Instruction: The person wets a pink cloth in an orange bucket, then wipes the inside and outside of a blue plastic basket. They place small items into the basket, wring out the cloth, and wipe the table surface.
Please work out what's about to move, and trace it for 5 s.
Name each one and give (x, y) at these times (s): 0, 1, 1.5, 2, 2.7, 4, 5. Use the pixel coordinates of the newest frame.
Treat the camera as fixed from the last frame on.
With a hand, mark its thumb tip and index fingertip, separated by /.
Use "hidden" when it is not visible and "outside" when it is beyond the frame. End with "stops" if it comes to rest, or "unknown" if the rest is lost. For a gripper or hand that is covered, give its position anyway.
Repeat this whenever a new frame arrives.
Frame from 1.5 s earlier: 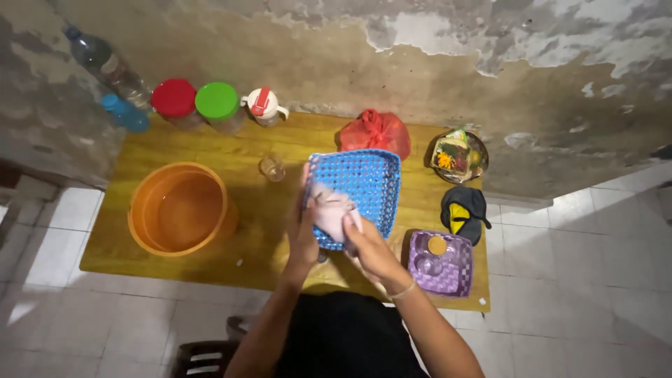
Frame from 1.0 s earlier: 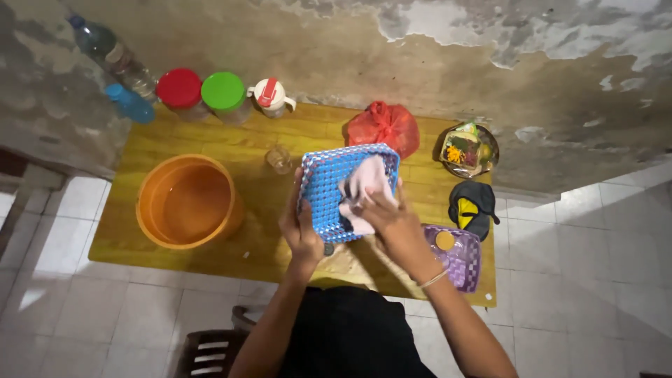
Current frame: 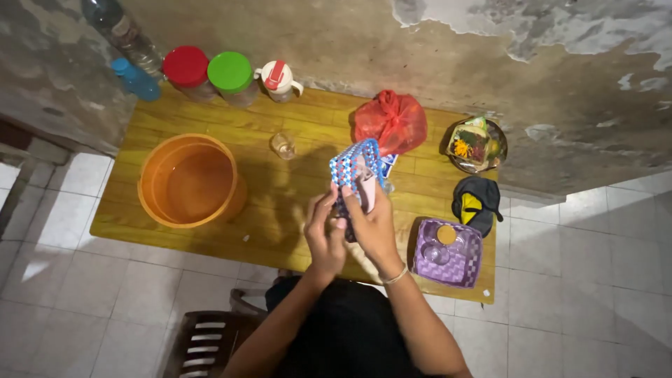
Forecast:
blue woven plastic basket: (357, 176) (296, 176) (292, 181) (276, 163) (281, 153) (334, 177) (311, 184)
pink cloth: (362, 191) (289, 153) (336, 146) (322, 180) (308, 175) (375, 202) (309, 176)
left hand: (341, 219)/(337, 191) (302, 199)/(285, 187) (300, 184)/(278, 185) (280, 152)/(278, 155) (262, 151)/(258, 144) (292, 186)/(295, 172) (299, 193)/(292, 187)
right hand: (344, 192)/(346, 181) (303, 195)/(278, 174) (363, 142)/(351, 139) (331, 183)/(345, 198) (322, 171)/(311, 191) (375, 186)/(362, 185) (295, 201)/(296, 172)

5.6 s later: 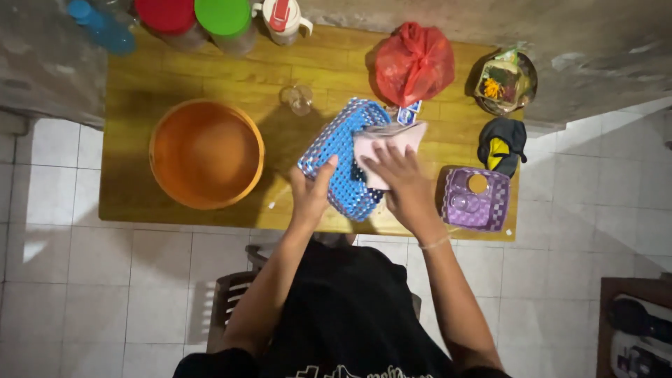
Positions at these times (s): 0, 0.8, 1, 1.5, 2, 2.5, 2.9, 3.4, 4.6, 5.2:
blue woven plastic basket: (344, 158) (365, 162) (357, 163) (352, 156) (351, 152) (363, 153) (348, 148) (364, 148) (361, 165) (378, 173)
pink cloth: (386, 147) (374, 151) (341, 173) (375, 173) (370, 178) (359, 153) (382, 157) (344, 151) (364, 194) (444, 124)
left hand: (344, 153)/(322, 159) (345, 169)/(328, 171) (338, 161)/(328, 156) (357, 146)/(344, 148) (341, 160)/(332, 131) (345, 160)/(331, 151) (338, 132)/(334, 138) (342, 131)/(324, 139) (322, 150)/(312, 135) (361, 193)/(347, 207)
right hand: (386, 186)/(362, 160) (361, 172)/(358, 142) (340, 189)/(330, 194) (376, 191)/(361, 183) (381, 183)/(380, 174) (358, 164)/(352, 183) (424, 156)/(402, 150) (347, 173)/(341, 192) (366, 201)/(364, 212) (464, 163)/(451, 145)

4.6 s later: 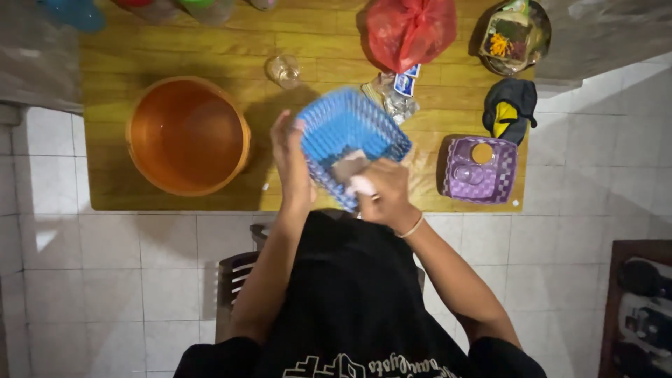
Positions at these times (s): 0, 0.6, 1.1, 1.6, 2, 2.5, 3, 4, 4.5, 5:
blue woven plastic basket: (349, 142) (371, 148) (334, 126) (349, 134) (357, 121) (359, 134) (342, 138) (343, 144) (283, 113) (273, 94)
pink cloth: (354, 173) (440, 90) (373, 159) (376, 163) (381, 127) (437, 131) (393, 166) (361, 125) (348, 131) (244, 111)
left hand: (305, 127)/(294, 111) (353, 172)/(339, 187) (331, 130)/(337, 141) (348, 148)/(353, 173) (350, 152)/(340, 147) (338, 144)/(352, 151) (341, 163)/(352, 183) (340, 161)/(346, 185) (277, 124)/(282, 145) (257, 103)/(267, 103)
right hand: (356, 181)/(355, 192) (462, 134)/(449, 114) (385, 175)/(374, 185) (374, 173)/(367, 178) (385, 153)/(369, 134) (451, 125)/(434, 115) (421, 170)/(406, 162) (339, 152)/(365, 95) (365, 153)/(374, 142) (272, 169)/(245, 128)

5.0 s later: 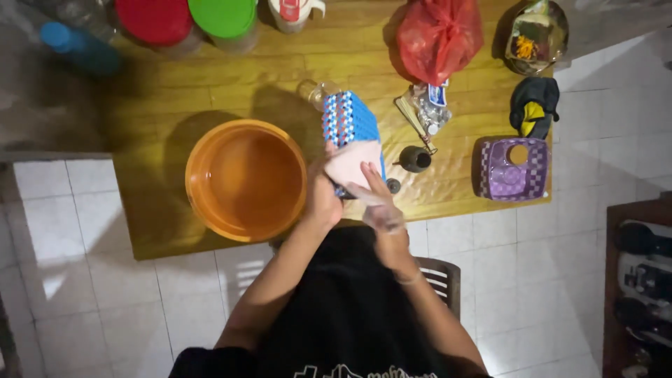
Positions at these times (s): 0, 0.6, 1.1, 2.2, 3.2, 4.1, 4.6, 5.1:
blue woven plastic basket: (351, 136) (337, 144) (371, 144) (358, 165) (364, 147) (374, 143) stops
pink cloth: (357, 170) (370, 157) (429, 171) (345, 197) (402, 223) (316, 205) (248, 169) (250, 171)
left hand: (336, 147)/(344, 145) (315, 144)/(327, 132) (317, 146)/(327, 144) (332, 163)/(319, 156) (342, 138)/(327, 136) (302, 216)/(294, 218) (221, 194)/(215, 180) (271, 198)/(283, 191)
right hand: (396, 225)/(360, 187) (373, 194)/(363, 172) (428, 152)/(411, 168) (350, 221)/(344, 213) (424, 215)/(427, 195) (326, 201)/(317, 188) (254, 186)/(239, 177) (302, 193)/(290, 191)

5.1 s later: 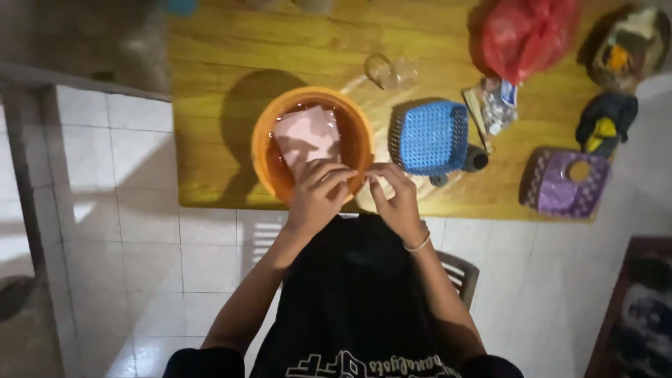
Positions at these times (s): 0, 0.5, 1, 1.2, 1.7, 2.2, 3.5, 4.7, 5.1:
small dark pot: (476, 159) (476, 159) (476, 159) (476, 159) (481, 162) (501, 175) (510, 173) (493, 177) (461, 159)
small round pot lid: (438, 180) (438, 180) (446, 183) (468, 192) (503, 186) (529, 177) (548, 175) (506, 171) (470, 154)
left hand: (343, 178)/(359, 173) (435, 193)/(445, 188) (461, 198)/(468, 194) (473, 184)/(487, 174) (473, 177)/(488, 152) (500, 186)/(513, 157) (507, 187)/(519, 155) (494, 190)/(492, 160) (462, 172)/(457, 143)
right hand: (372, 178)/(362, 173) (441, 201)/(450, 186) (440, 194)/(452, 173) (462, 201)/(472, 179) (496, 193)/(514, 176) (519, 185)/(542, 167) (542, 183)/(555, 168) (497, 180)/(505, 164) (461, 167)/(469, 146)

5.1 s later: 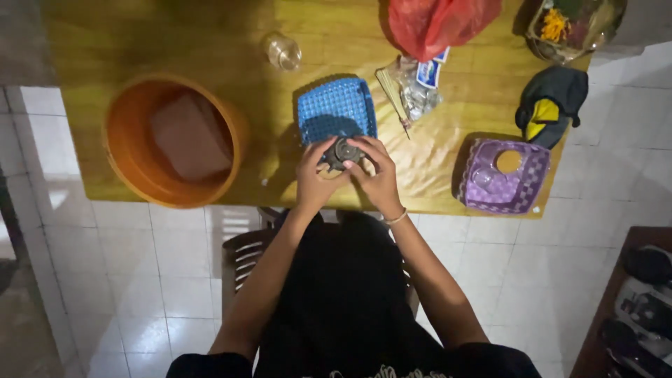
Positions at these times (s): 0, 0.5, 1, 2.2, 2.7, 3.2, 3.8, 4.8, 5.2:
small dark pot: (341, 154) (333, 123) (333, 124) (345, 114) (351, 102) (344, 95) stops
small round pot lid: (348, 149) (336, 120) (333, 120) (344, 110) (354, 101) (348, 95) stops
small straw brush: (393, 97) (393, 97) (393, 97) (393, 97) (391, 98) (399, 102) (325, 138) (321, 128) (321, 128)
clear plastic bag of coins: (418, 94) (418, 94) (418, 94) (418, 94) (418, 94) (418, 94) (418, 94) (414, 91) (405, 116)
left hand: (350, 168)/(337, 137) (336, 140)/(330, 106) (335, 140)/(333, 108) (341, 131)/(344, 97) (351, 123)/(347, 81) (310, 143)/(304, 116) (314, 146)/(304, 127) (353, 140)/(361, 133) (394, 134)/(403, 127)
right hand: (345, 162)/(350, 140) (333, 134)/(346, 107) (331, 133)/(346, 104) (340, 124)/(354, 103) (396, 134)/(411, 121) (405, 144)/(405, 137) (336, 167)/(339, 156) (413, 106)/(422, 113) (405, 141)/(409, 143)

